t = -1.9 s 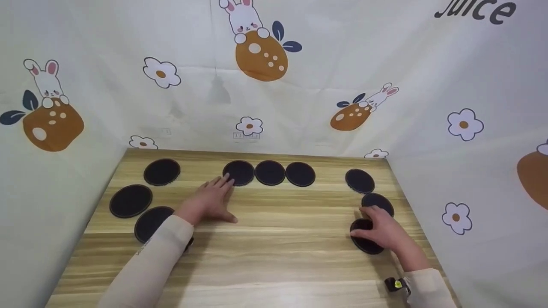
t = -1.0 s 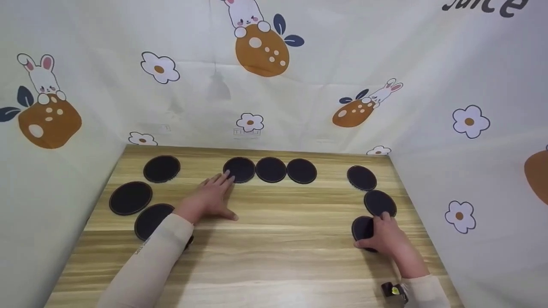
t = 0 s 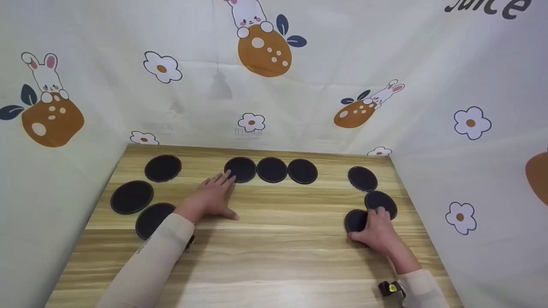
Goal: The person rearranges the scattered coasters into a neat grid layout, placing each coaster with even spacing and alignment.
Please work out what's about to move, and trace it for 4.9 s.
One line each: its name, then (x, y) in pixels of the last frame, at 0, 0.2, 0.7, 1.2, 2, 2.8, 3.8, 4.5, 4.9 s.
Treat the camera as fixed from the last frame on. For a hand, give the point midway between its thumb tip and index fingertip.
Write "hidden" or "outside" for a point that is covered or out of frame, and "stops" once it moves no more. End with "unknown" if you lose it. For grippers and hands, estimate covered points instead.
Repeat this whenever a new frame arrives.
round black coaster: (360, 226) (352, 220) (335, 210) (317, 202) (307, 199) stops
right hand: (355, 228) (349, 223) (331, 214) (313, 206) (302, 202) (301, 202) (301, 200) (301, 198) (322, 192)

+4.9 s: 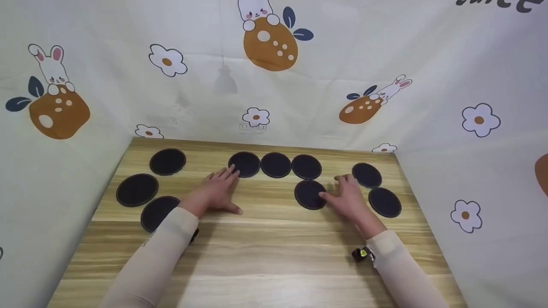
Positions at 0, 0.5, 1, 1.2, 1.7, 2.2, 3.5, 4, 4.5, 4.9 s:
round black coaster: (384, 202) (384, 202) (384, 202) (384, 202) (385, 202) (383, 201) (330, 187) (307, 186) (292, 187) (284, 191)
right hand: (325, 188) (374, 193) (378, 200) (377, 201) (378, 202) (376, 202) (324, 189) (301, 188) (286, 190) (278, 192)

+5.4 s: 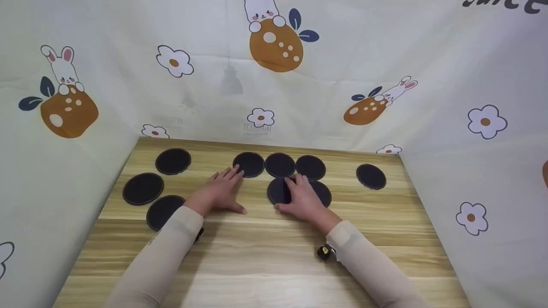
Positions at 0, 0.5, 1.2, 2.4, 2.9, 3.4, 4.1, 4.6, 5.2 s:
right hand: (277, 194) (275, 195) (274, 195) (298, 185) (314, 184) (315, 189) (315, 189) unknown

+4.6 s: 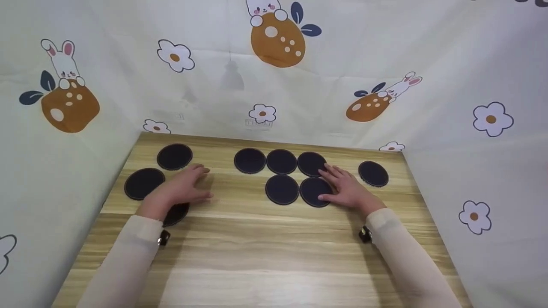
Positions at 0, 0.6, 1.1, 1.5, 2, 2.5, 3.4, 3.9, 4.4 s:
round black coaster: (169, 209) (169, 209) (169, 208) (170, 208) (172, 207) (191, 202) (228, 188) (241, 187) (245, 186)
left hand: (207, 186) (169, 208) (168, 212) (168, 212) (169, 211) (188, 204) (224, 191) (238, 187) (241, 187)

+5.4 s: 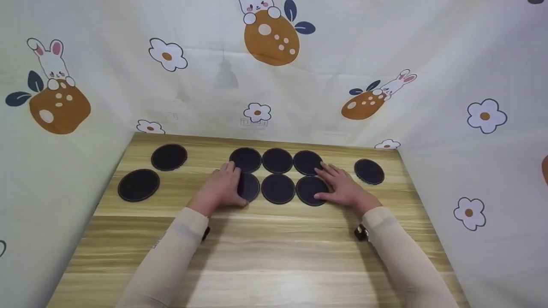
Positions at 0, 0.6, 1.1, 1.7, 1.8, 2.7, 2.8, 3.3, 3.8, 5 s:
round black coaster: (139, 185) (139, 185) (139, 185) (139, 185) (139, 185) (139, 185) (139, 185) (140, 185) (149, 188) (210, 201)
left hand: (239, 189) (241, 189) (242, 191) (221, 177) (207, 172) (138, 186) (138, 187) (138, 189) (147, 191) (208, 204)

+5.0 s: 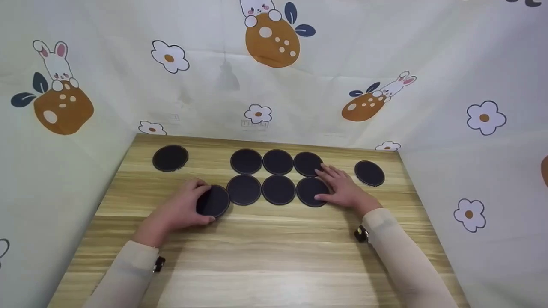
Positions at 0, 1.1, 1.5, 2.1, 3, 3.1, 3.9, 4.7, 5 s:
round black coaster: (211, 202) (238, 222) stops
left hand: (209, 205) (235, 224) (239, 227) (239, 228) (240, 228) (241, 229) (214, 192) (172, 156) (172, 159)

